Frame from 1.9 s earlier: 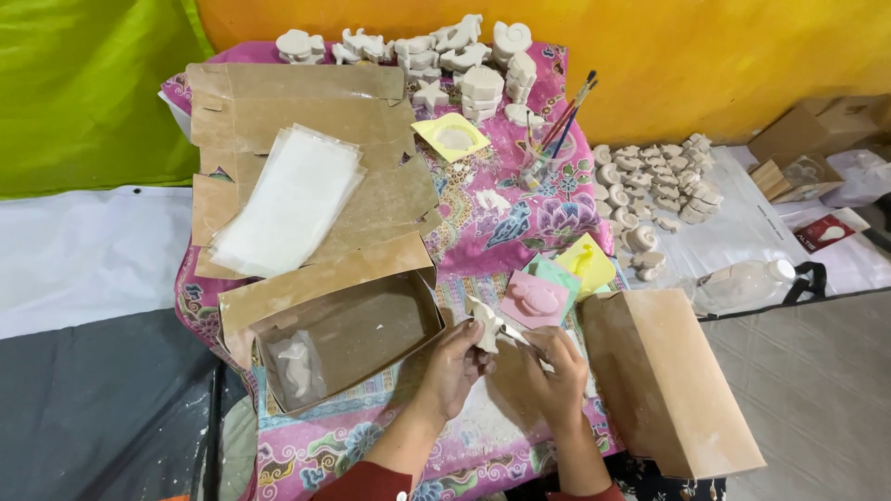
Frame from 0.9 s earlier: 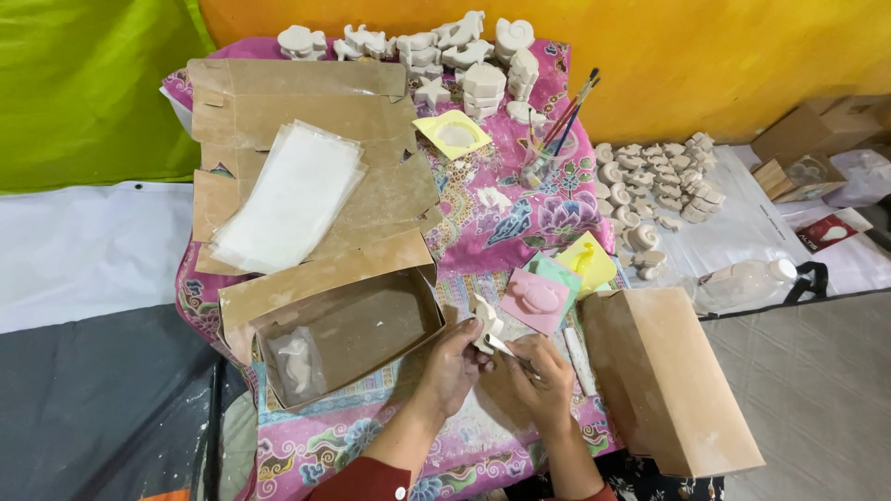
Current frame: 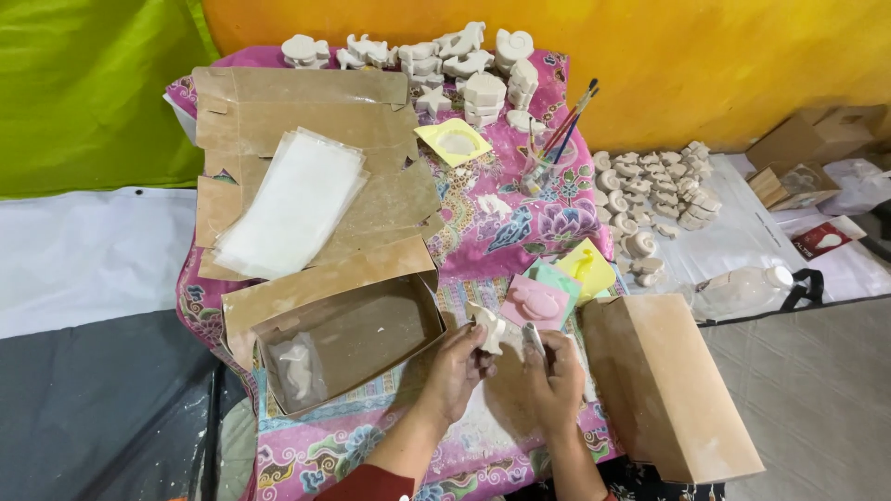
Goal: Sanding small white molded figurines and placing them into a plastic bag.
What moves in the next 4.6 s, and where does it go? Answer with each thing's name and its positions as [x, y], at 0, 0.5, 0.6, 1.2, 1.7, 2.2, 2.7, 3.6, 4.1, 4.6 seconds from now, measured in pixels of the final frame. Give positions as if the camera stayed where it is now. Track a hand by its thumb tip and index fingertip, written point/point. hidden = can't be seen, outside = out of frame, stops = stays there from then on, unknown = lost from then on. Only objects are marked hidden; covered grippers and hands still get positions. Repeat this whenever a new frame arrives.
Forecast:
white dolphin figurine: [489, 328] [490, 326] [487, 323] [500, 345] [494, 334] [491, 340] [485, 348] stops
sandpaper sanding stick: [537, 345] [521, 358] [520, 358] [556, 338] [519, 337] [520, 333] [509, 332] [511, 335] [519, 327] [511, 331]
left hand: [484, 328]/[488, 330] [487, 328]/[491, 318] [487, 328]/[486, 317] [475, 322]/[506, 332] [483, 330]/[491, 316] [482, 332]/[491, 320] [484, 331]/[497, 331] [486, 332]/[491, 334] stops
right hand: [528, 346]/[530, 340] [517, 360]/[509, 335] [515, 358]/[508, 335] [532, 347]/[535, 344] [526, 341]/[522, 331] [529, 339]/[526, 323] [518, 340]/[521, 337] [523, 339]/[523, 338] [521, 338]/[523, 336] [520, 344]/[516, 334]

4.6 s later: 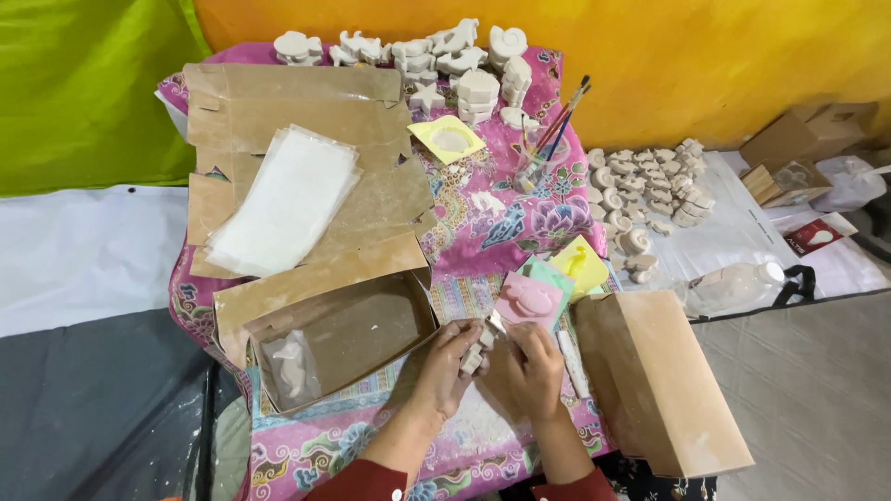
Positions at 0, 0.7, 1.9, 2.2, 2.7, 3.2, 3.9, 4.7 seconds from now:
white dolphin figurine: [477, 348] [480, 357] [487, 337] [495, 345] [492, 343] [496, 346] [495, 349] [497, 354]
sandpaper sanding stick: [504, 330] [503, 338] [507, 355] [508, 358] [514, 357] [512, 359] [504, 358] [504, 363]
right hand: [514, 342]/[509, 333] [511, 345]/[512, 340] [509, 363]/[510, 349] [509, 369]/[507, 352] [528, 364]/[519, 358] [513, 365]/[512, 351] [507, 362]/[512, 357] [511, 359]/[513, 377]

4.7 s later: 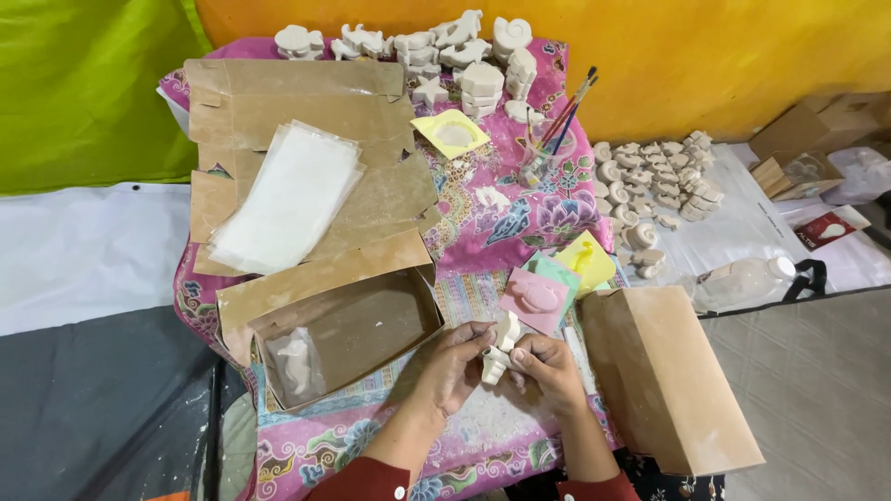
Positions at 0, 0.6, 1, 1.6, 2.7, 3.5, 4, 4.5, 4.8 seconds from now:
white dolphin figurine: [500, 348] [499, 342] [497, 340] [493, 330] [484, 323] [492, 335] [484, 336] stops
sandpaper sanding stick: [507, 358] [517, 356] [522, 355] [525, 349] [505, 362] [500, 366] [484, 372] [510, 334] [514, 326]
left hand: [495, 336]/[498, 333] [490, 333]/[484, 326] [487, 332]/[482, 322] [480, 324]/[486, 312] [474, 324]/[467, 312] [485, 334]/[491, 325] [470, 324]/[499, 334] [479, 330]/[498, 330] [476, 328]/[493, 328]
right hand: [514, 353]/[516, 371] [530, 358]/[532, 373] [521, 364]/[523, 350] [523, 361]/[529, 357] [509, 376]/[513, 378] [501, 378]/[503, 375] [494, 377]/[493, 363] [514, 348]/[517, 343] [514, 341]/[520, 338]

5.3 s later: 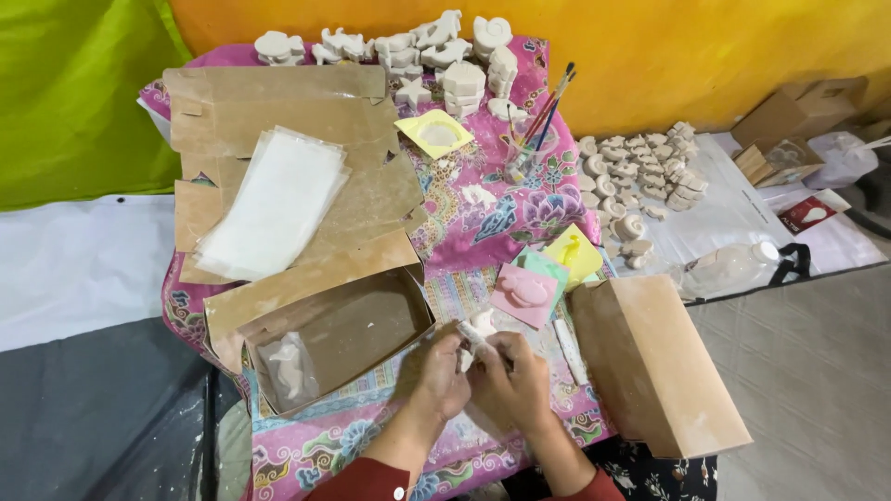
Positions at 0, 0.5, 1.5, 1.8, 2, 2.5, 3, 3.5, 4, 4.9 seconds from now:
white dolphin figurine: [475, 335] [473, 341] [475, 341] [467, 335] [466, 338] [461, 334] [457, 334] [457, 331] [465, 336] [468, 341]
sandpaper sanding stick: [480, 342] [499, 321] [506, 316] [489, 349] [492, 331] [479, 331] [471, 357] [455, 376] [482, 336] [485, 319]
left hand: [465, 331]/[487, 334] [466, 328]/[480, 328] [465, 325]/[486, 322] [456, 325]/[478, 318] [457, 324]/[473, 316] [451, 319]/[471, 313] [446, 318]/[468, 315] [444, 320]/[466, 312] [453, 323]/[473, 315] [461, 327]/[483, 321]
right hand: [493, 346]/[496, 343] [500, 333]/[500, 334] [508, 326]/[514, 310] [484, 359]/[482, 344] [491, 347]/[492, 331] [484, 350]/[484, 339] [472, 364]/[472, 352] [465, 382]/[463, 370] [482, 354]/[483, 340] [490, 339]/[492, 327]

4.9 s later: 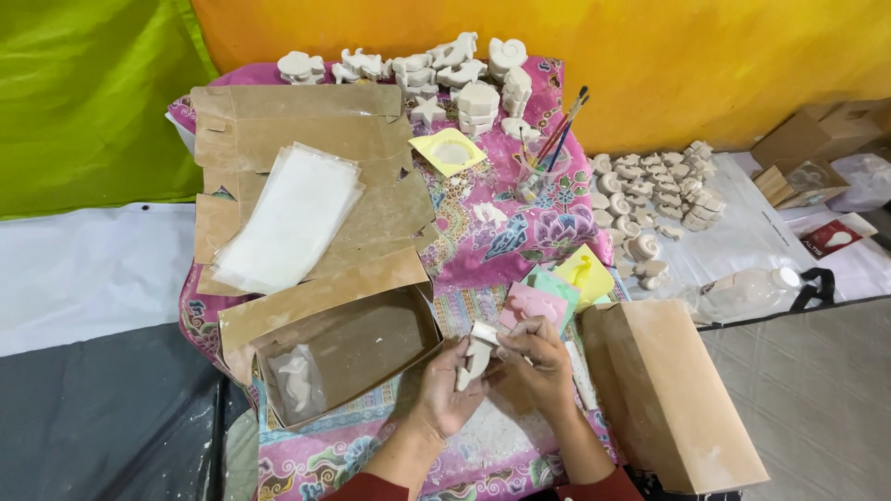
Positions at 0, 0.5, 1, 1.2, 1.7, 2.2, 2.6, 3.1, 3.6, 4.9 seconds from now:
white dolphin figurine: [475, 358] [472, 356] [475, 349] [471, 351] [463, 347] [466, 354] [467, 357] [462, 356] [477, 355] [480, 384]
sandpaper sanding stick: [493, 337] [492, 341] [485, 371] [473, 377] [463, 388] [480, 356] [475, 363] [464, 397] [501, 406] [507, 418]
left hand: [468, 343]/[490, 338] [466, 340]/[485, 334] [462, 338]/[485, 333] [460, 336]/[484, 332] [450, 337]/[475, 330] [460, 330]/[478, 337] [462, 333]/[483, 335] [457, 331]/[480, 334] [474, 343]/[483, 331] [483, 370]/[487, 364]
right hand: [497, 357]/[499, 346] [499, 361]/[502, 347] [497, 391]/[496, 379] [483, 393]/[484, 380] [477, 401]/[477, 388] [485, 380]/[487, 364] [484, 384]/[484, 374] [482, 405]/[480, 394] [520, 395]/[517, 375] [484, 378]/[480, 319]

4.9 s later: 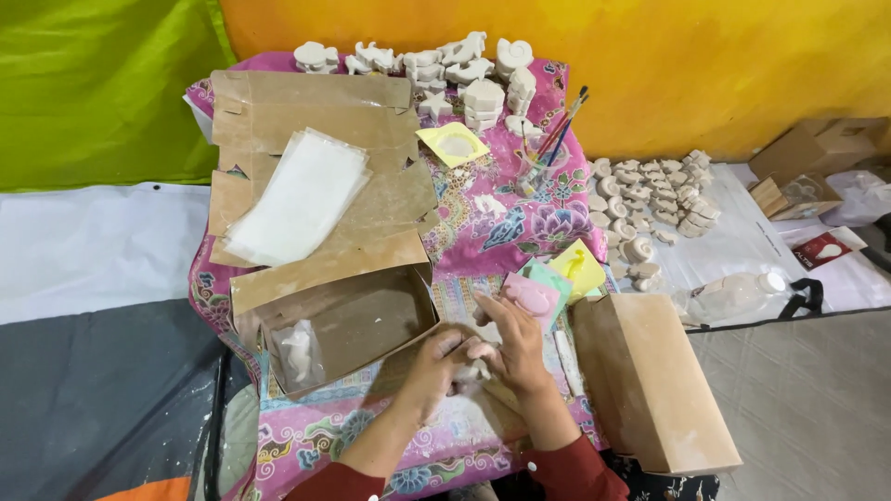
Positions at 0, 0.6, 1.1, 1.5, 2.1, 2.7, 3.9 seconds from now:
white dolphin figurine: [475, 362] [480, 356] [475, 332] [497, 337] [492, 341] [501, 344] [484, 341]
left hand: [478, 350]/[483, 345] [473, 339]/[477, 347] [470, 330]/[472, 339] [478, 357]/[489, 331] [481, 355]/[471, 353] [481, 354]/[481, 345] [483, 348]/[474, 322]
right hand: [479, 354]/[478, 300] [500, 313]/[489, 333] [480, 339]/[473, 318] [511, 318]/[505, 308] [497, 343]/[495, 327] [502, 341]/[499, 329] [494, 358]/[511, 343]

